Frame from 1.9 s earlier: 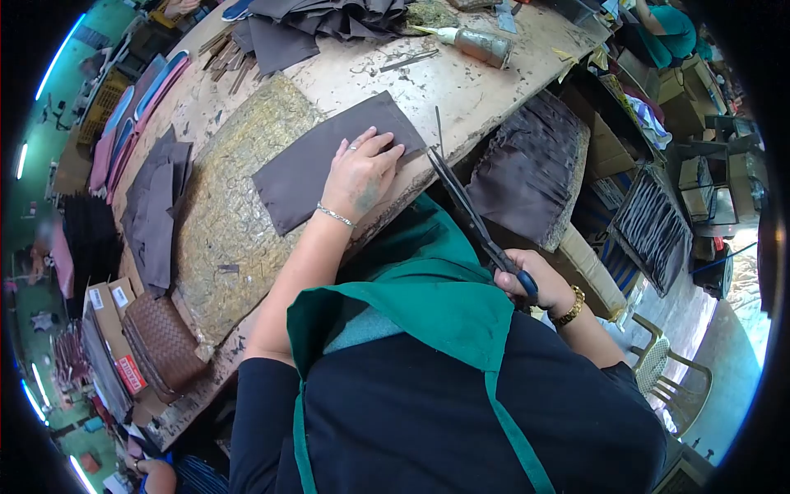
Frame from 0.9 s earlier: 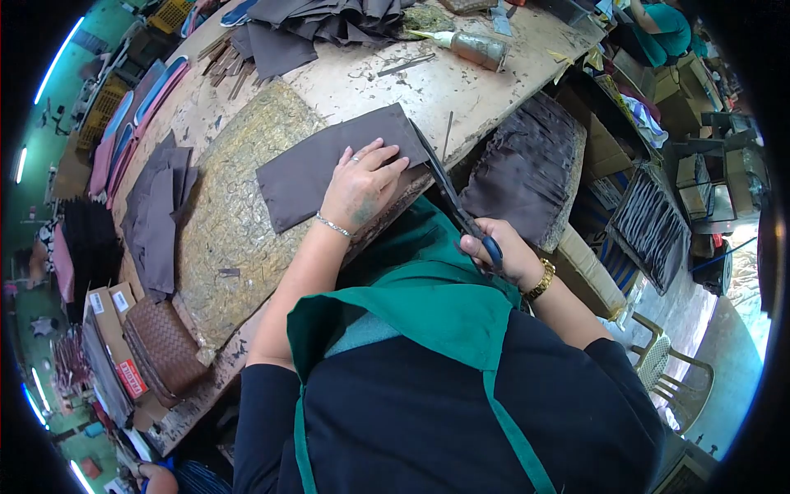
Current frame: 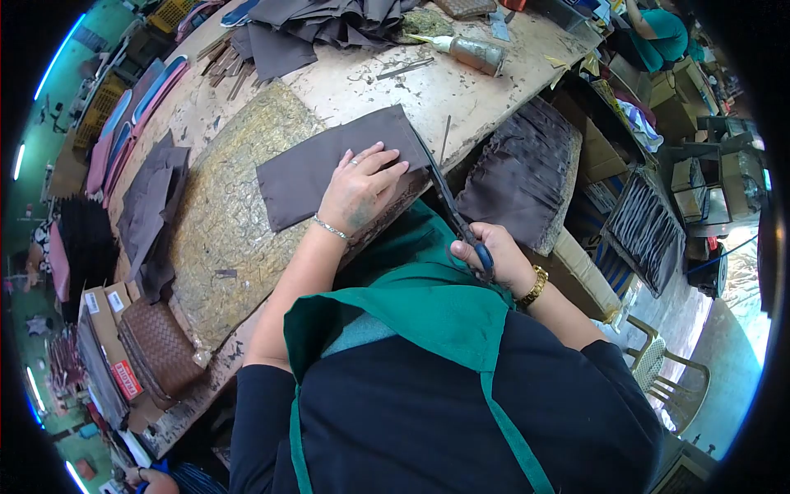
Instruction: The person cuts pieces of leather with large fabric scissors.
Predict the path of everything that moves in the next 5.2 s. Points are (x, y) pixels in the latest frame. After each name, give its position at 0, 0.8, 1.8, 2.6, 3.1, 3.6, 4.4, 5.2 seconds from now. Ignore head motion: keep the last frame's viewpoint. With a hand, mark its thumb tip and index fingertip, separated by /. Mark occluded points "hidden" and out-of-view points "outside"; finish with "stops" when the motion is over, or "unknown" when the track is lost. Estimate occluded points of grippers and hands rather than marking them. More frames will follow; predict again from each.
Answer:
large fabric scissors: (449, 203) (442, 186) (429, 66) (429, 61) (431, 60) (441, 63) (462, 86) (391, 94)
dark brown rectangular leather piece: (336, 165) (341, 164) (359, 158) (156, 231) stops
dark brown rectangular leather piece: (279, 51) (279, 51) (279, 51) (277, 47) (353, 114) (247, 87) stops
left hand: (390, 181)/(405, 166) (392, 186)/(408, 170) (335, 142)/(326, 133) (276, 67)/(255, 79) (275, 103)/(277, 97) (401, 156)/(375, 119) (305, 388)/(299, 387) (349, 232)/(341, 237)
right hand: (449, 244)/(466, 257) (435, 218)/(455, 233) (442, 112)/(471, 97) (437, 106)/(464, 92) (454, 99)/(462, 88) (431, 109)/(462, 98) (445, 125)/(470, 122) (386, 164)/(418, 141)

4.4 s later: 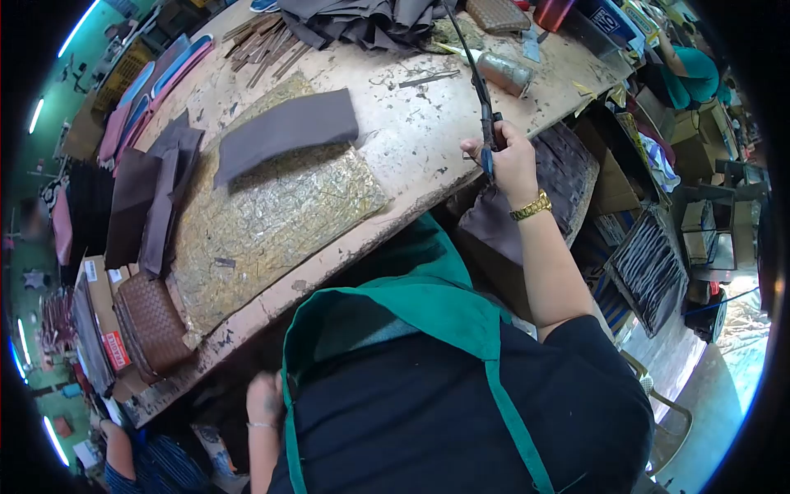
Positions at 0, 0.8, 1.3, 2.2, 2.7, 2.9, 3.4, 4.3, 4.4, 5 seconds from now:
large fabric scissors: (484, 105) (409, 106) (426, 90) (479, 110) (495, 255) (489, 263) (477, 240) (474, 248) stops
dark brown rectangular leather piece: (286, 131) (286, 131) (286, 131) (364, 173) (345, 188) (346, 186) (352, 188) (351, 190) (352, 191) (360, 197)
left hand: (290, 382)/(284, 381) (349, 244)/(341, 247) (245, 280)/(215, 215) (368, 133)/(348, 100) (397, 200)/(403, 184) (407, 195)/(414, 175) (408, 204)/(420, 187) (410, 207)/(421, 192) unknown
right hand: (461, 143)/(488, 144) (395, 178)/(431, 158) (447, 135)/(453, 116) (456, 158)/(481, 151) (505, 305)/(509, 301) (500, 316)/(507, 311) (481, 283)/(491, 286) (469, 295)/(493, 296) (468, 296)/(491, 296) (462, 283)/(485, 290)

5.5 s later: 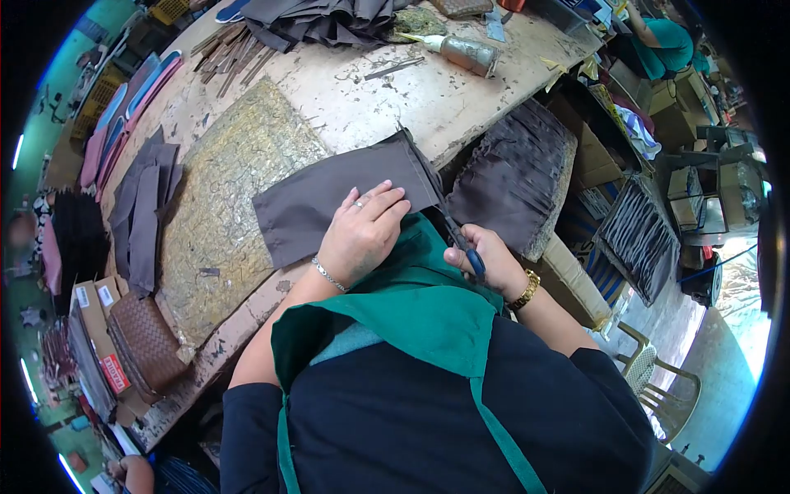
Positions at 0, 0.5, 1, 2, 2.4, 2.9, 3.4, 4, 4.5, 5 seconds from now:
large fabric scissors: (447, 217) (444, 209) (464, 178) (444, 230) (433, 217) (431, 213) (424, 204) (415, 185) (416, 186) (469, 135)
dark brown rectangular leather piece: (341, 195) (338, 200) (301, 103) (309, 174) (311, 173) (313, 172) (315, 169) (316, 168) (316, 170) (332, 162)
left hand: (393, 219)/(405, 205) (389, 219)/(401, 205) (241, 85)/(231, 80) (382, 171)/(383, 158) (383, 174)/(386, 160) (384, 177)/(389, 162) (384, 178)/(388, 162) (381, 178)/(387, 164) (382, 177)/(385, 164) (319, 136)/(308, 125)
right hand: (441, 255)/(462, 258) (439, 255)/(460, 255) (473, 218)/(472, 229) (457, 280)/(468, 277) (439, 260)/(454, 265) (432, 256)/(454, 265) (419, 243)/(442, 252) (409, 213)/(429, 227) (405, 225)/(432, 233) (466, 193)/(494, 185)

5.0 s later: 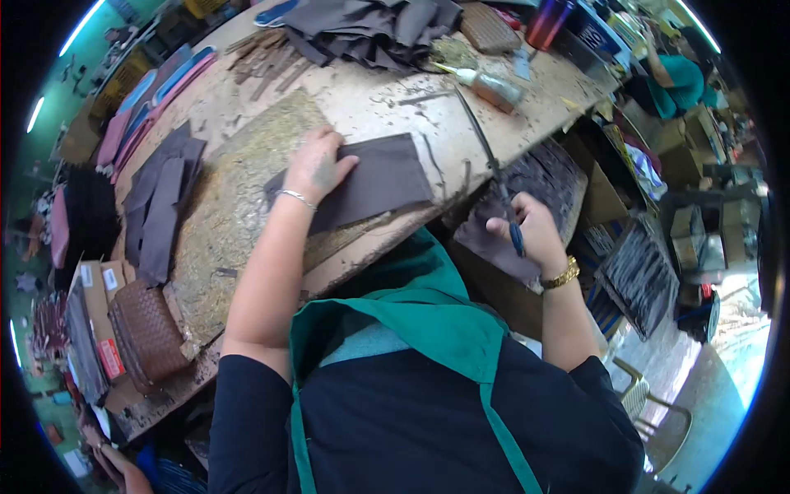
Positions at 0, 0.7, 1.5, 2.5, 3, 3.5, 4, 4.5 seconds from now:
large fabric scissors: (495, 170) (464, 101) (464, 89) (468, 90) (474, 93) (500, 182) (493, 212) (478, 222)
dark brown rectangular leather piece: (358, 180) (162, 216) stops
dark brown rectangular leather piece: hidden hidden (317, 7) (335, 14) (338, 211) (344, 224) (338, 215) (339, 205)
left hand: (353, 154)/(343, 142) (279, 142)/(255, 118) (317, 41)/(308, 24) (344, 39)/(337, 32) (290, 209)/(274, 195) (350, 224)/(343, 181) (386, 167)/(376, 163) (385, 161)/(371, 148)
right hand: (488, 224)/(512, 218) (460, 143)/(488, 129) (461, 135)/(490, 125) (463, 133)/(491, 124) (464, 136)/(490, 125) (491, 242)/(496, 222) (488, 268)/(492, 251) (482, 279)/(489, 269)

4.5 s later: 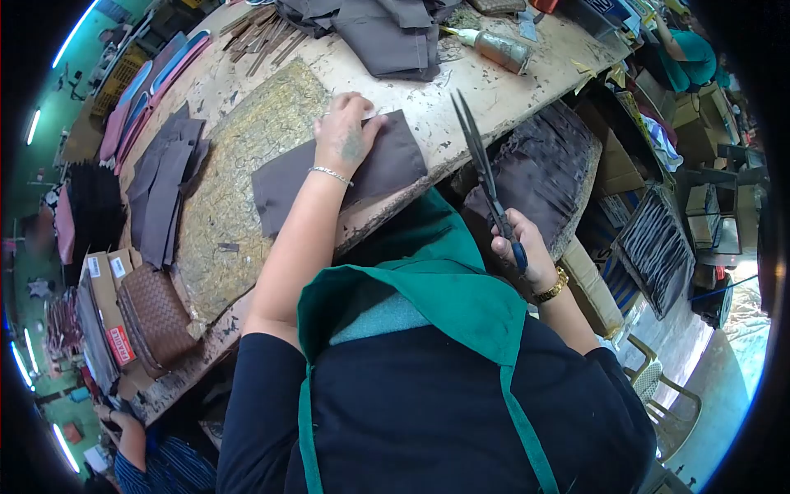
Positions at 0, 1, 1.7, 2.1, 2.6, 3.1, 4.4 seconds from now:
large fabric scissors: (486, 183) (491, 232) (469, 208) (485, 238) (468, 208) (469, 213) (458, 193)
left hand: (385, 123)/(370, 111) (416, 169)/(417, 155) (416, 173)/(421, 159) (414, 163)/(417, 153) (418, 176)/(421, 162) stops
right hand: (492, 243)/(500, 234) (503, 284)/(511, 279) (479, 257)/(490, 259) (504, 288)/(509, 285) (481, 250)/(485, 256) (476, 261)/(491, 264) (458, 236)/(477, 242)

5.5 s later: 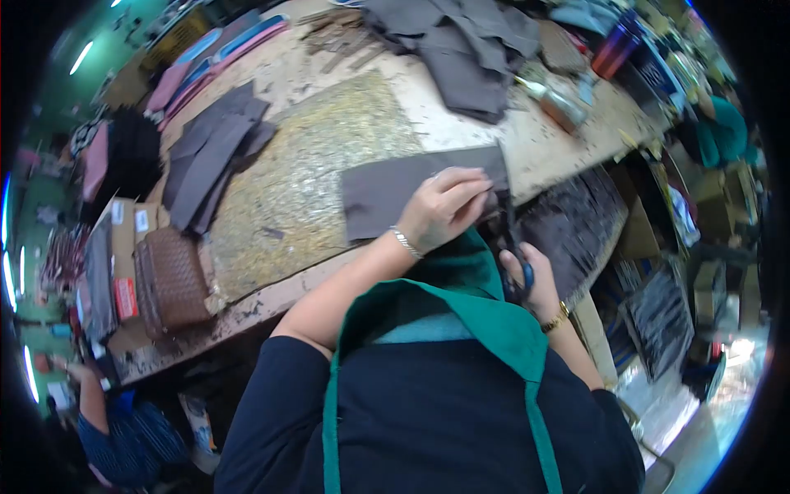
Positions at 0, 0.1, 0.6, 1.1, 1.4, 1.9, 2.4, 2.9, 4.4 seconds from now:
large fabric scissors: (509, 225) (516, 222) (505, 214) (505, 229) (511, 247) (504, 240) (517, 251) (505, 243) (518, 254)
dark brown rectangular leather piece: (417, 193) (483, 138) (363, 211) (374, 190) (380, 195) (386, 168) (380, 169) (390, 172) (405, 171)
left hand: (477, 191)/(484, 183) (462, 146)/(464, 133) (323, 236)/(291, 218) (445, 216)/(430, 163) (420, 219)/(424, 194) (444, 177)/(436, 165) (440, 180)/(436, 170) (456, 182)/(442, 171) (456, 182)/(465, 160)
right hand: (501, 254)/(516, 269) (512, 254)/(517, 265) (507, 259)/(519, 266) (501, 290)/(512, 285) (509, 299)/(519, 292) (505, 292)/(514, 287) (521, 290)/(520, 294) (514, 287)/(512, 288) (519, 302)/(526, 305)

